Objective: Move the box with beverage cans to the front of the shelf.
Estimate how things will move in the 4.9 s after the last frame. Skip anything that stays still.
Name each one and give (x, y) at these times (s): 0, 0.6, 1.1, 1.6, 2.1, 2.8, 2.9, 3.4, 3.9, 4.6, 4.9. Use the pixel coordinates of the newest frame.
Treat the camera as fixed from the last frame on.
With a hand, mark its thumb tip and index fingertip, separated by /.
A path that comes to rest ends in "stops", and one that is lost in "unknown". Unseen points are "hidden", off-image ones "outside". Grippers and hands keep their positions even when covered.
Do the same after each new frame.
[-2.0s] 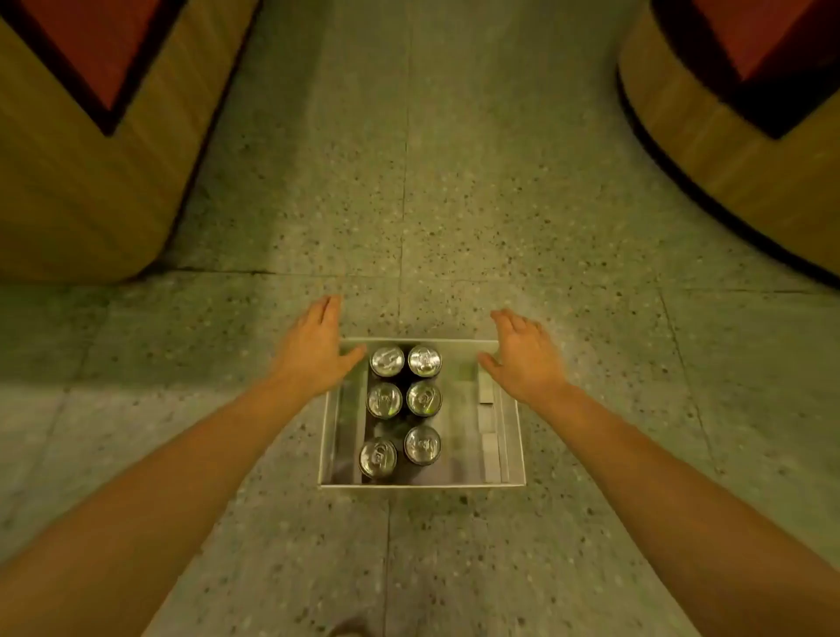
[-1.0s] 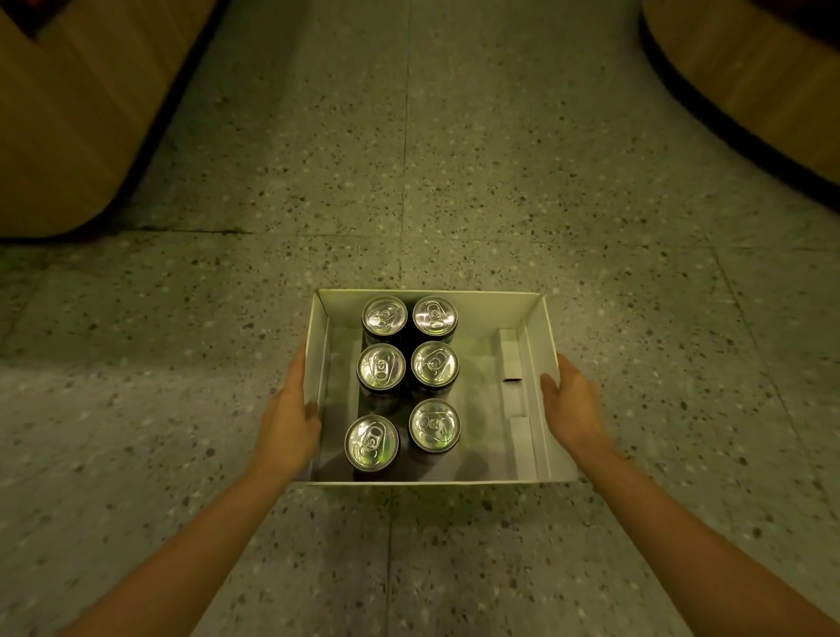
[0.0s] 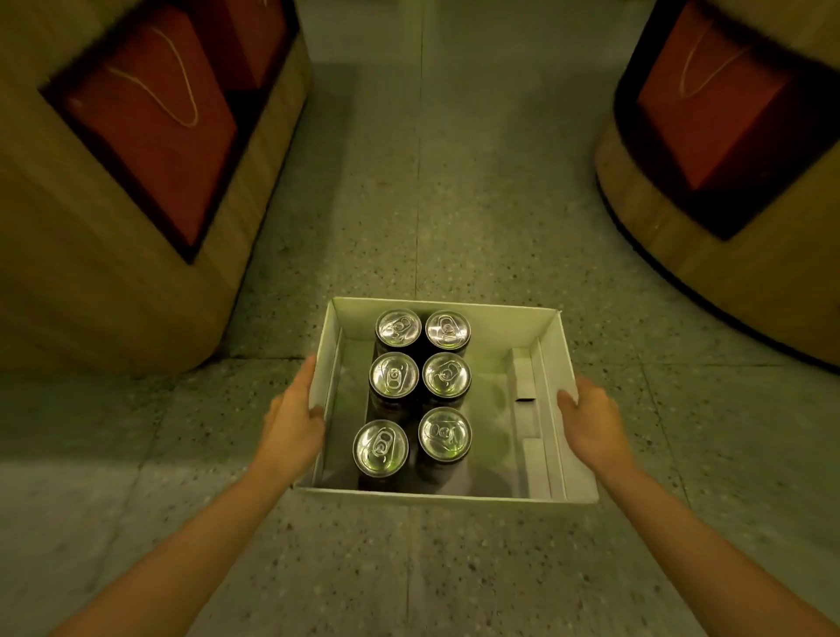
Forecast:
white cardboard box: (446, 403) hidden hidden hidden outside outside outside outside outside outside outside
black Pepsi can: (398, 336) hidden hidden hidden outside outside outside outside outside outside outside
black Pepsi can: (446, 338) hidden hidden hidden outside outside outside outside outside outside outside
black Pepsi can: (394, 381) hidden hidden hidden outside outside outside outside outside outside outside
black Pepsi can: (445, 381) hidden hidden hidden outside outside outside outside outside outside outside
black Pepsi can: (381, 452) hidden hidden hidden outside outside outside outside outside outside outside
black Pepsi can: (444, 441) hidden hidden hidden outside outside outside outside outside outside outside

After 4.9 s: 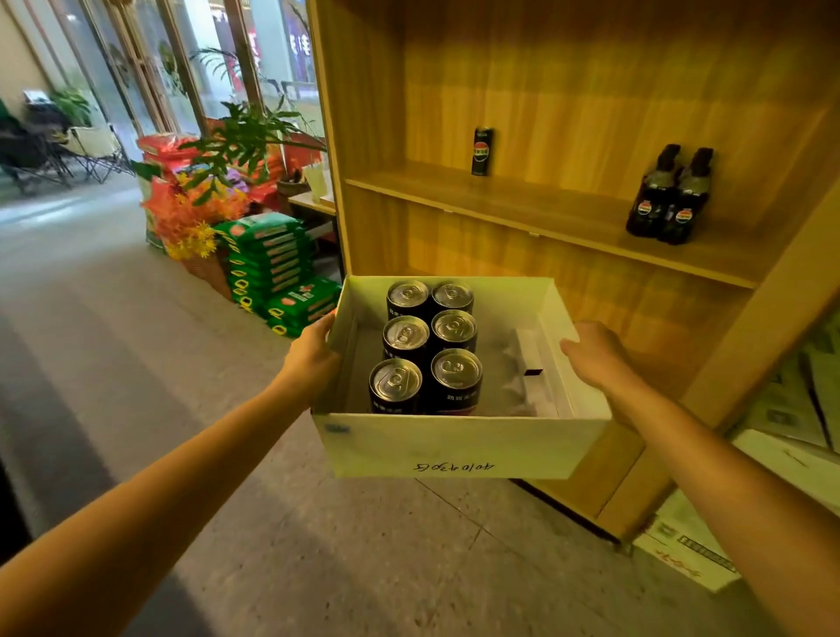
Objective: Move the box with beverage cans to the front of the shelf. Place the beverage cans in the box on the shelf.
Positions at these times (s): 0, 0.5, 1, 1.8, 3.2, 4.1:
white cardboard box: (457, 378) (414, 296) (413, 316) (403, 433) (407, 471) (404, 467)
black Pepsi can: (409, 301) (406, 250) (412, 285) (403, 407) (406, 447) (408, 446)
black Pepsi can: (453, 299) (432, 256) (432, 292) (416, 415) (418, 454) (419, 454)
black Pepsi can: (407, 343) (394, 277) (398, 306) (391, 423) (396, 461) (395, 456)
black Pepsi can: (454, 335) (423, 278) (420, 311) (407, 429) (410, 467) (407, 462)
black Pepsi can: (396, 390) (370, 295) (374, 316) (374, 434) (382, 472) (382, 469)
black Pepsi can: (455, 382) (404, 299) (400, 323) (392, 441) (398, 479) (398, 476)
left hand: (335, 353)/(340, 307) (348, 273)/(358, 245) (369, 302)/(380, 281) (369, 413)/(381, 399) (381, 453)/(386, 438) (405, 454)/(412, 440)
right hand: (563, 337)/(554, 333) (494, 297)/(507, 294) (470, 330)/(479, 330) (441, 451)/(448, 450) (438, 487)/(448, 486) (418, 462)/(426, 448)

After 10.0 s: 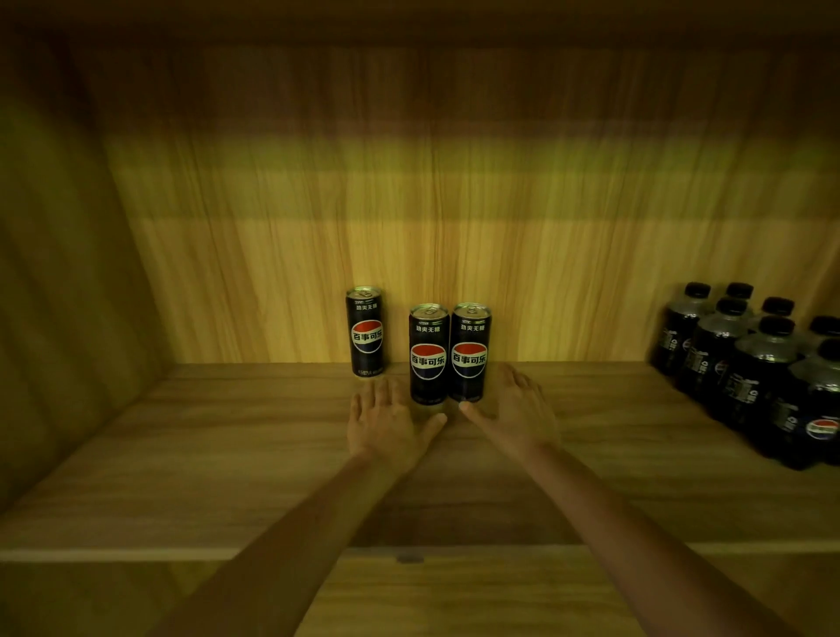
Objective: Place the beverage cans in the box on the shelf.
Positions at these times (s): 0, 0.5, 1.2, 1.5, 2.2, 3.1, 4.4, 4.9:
black Pepsi can: hidden hidden outside outside outside outside outside (418, 550)
black Pepsi can: hidden hidden outside outside outside outside outside (532, 532)
left hand: (441, 412)/(393, 371) outside/(331, 514) outside outside outside outside outside (462, 490)/(419, 412)
right hand: (461, 400)/(496, 359) outside/(456, 521) outside outside outside outside outside (529, 493)/(524, 413)

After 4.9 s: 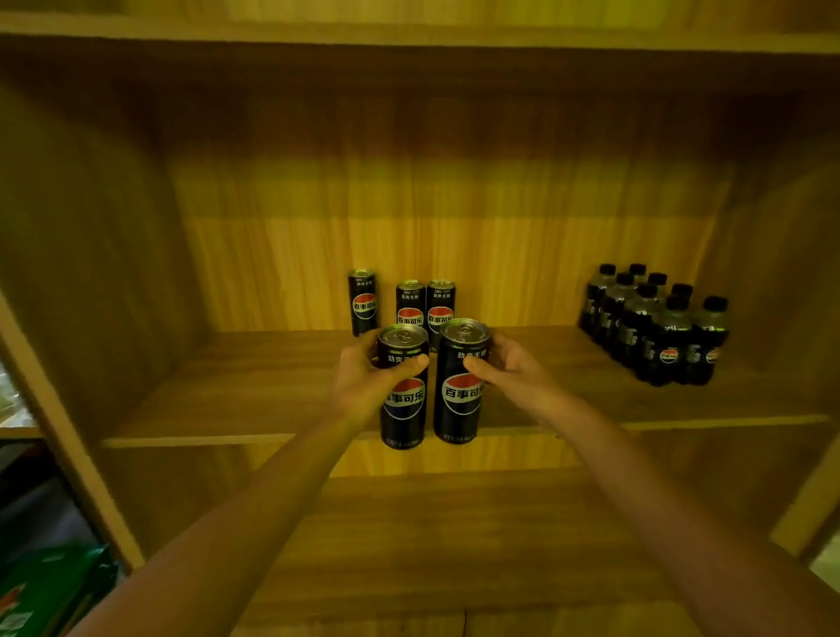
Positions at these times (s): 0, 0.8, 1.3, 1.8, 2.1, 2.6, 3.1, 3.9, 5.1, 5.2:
black Pepsi can: (403, 387) (416, 336) (417, 338) (413, 343) (413, 336) (414, 330) stops
black Pepsi can: (461, 381) (450, 338) (449, 339) (448, 342) (446, 334) (447, 328) stops
left hand: (425, 359)/(403, 328) (431, 322)/(418, 303) (434, 330)/(413, 307) (415, 371)/(396, 356) (416, 361)/(395, 350) (412, 361)/(382, 346) (393, 360)/(357, 319) outside/(290, 583) outside outside
right hand: (459, 361)/(461, 328) (445, 325)/(448, 305) (444, 336)/(451, 313) (437, 368)/(454, 362) (436, 360)/(454, 353) (434, 359)/(463, 346) (417, 362)/(430, 309) outside/(399, 584) outside outside

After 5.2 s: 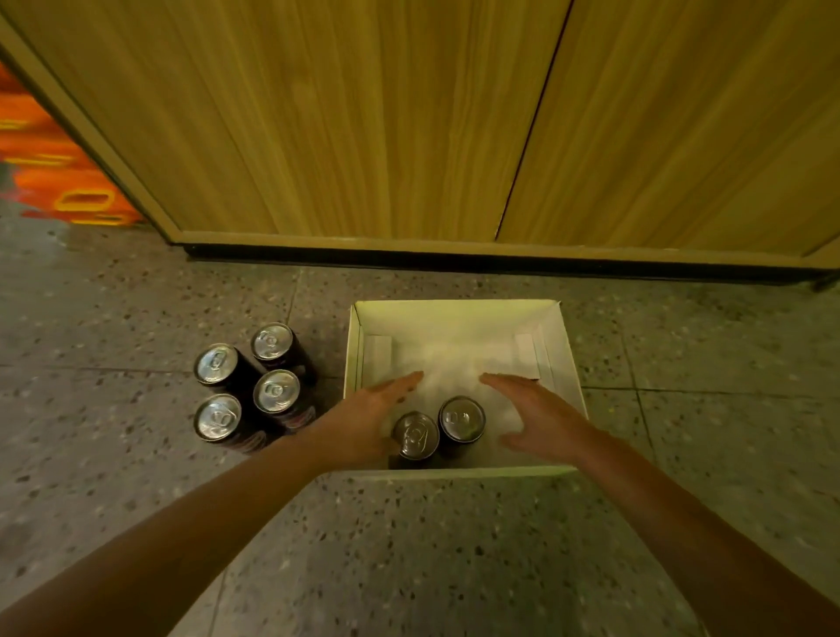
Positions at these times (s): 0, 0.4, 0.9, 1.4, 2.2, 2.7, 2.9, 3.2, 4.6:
black Pepsi can: (415, 440) (414, 441) (418, 429) (421, 405) hidden hidden hidden hidden hidden
black Pepsi can: (461, 424) (460, 425) (464, 415) (469, 399) hidden hidden hidden hidden hidden
left hand: (408, 448)/(425, 367) (417, 465)/(424, 398) (428, 456)/(429, 394) (438, 430)/(428, 374) unknown
right hand: (494, 443)/(478, 373) (453, 459)/(448, 402) (449, 443)/(455, 389) (456, 424)/(461, 368) unknown

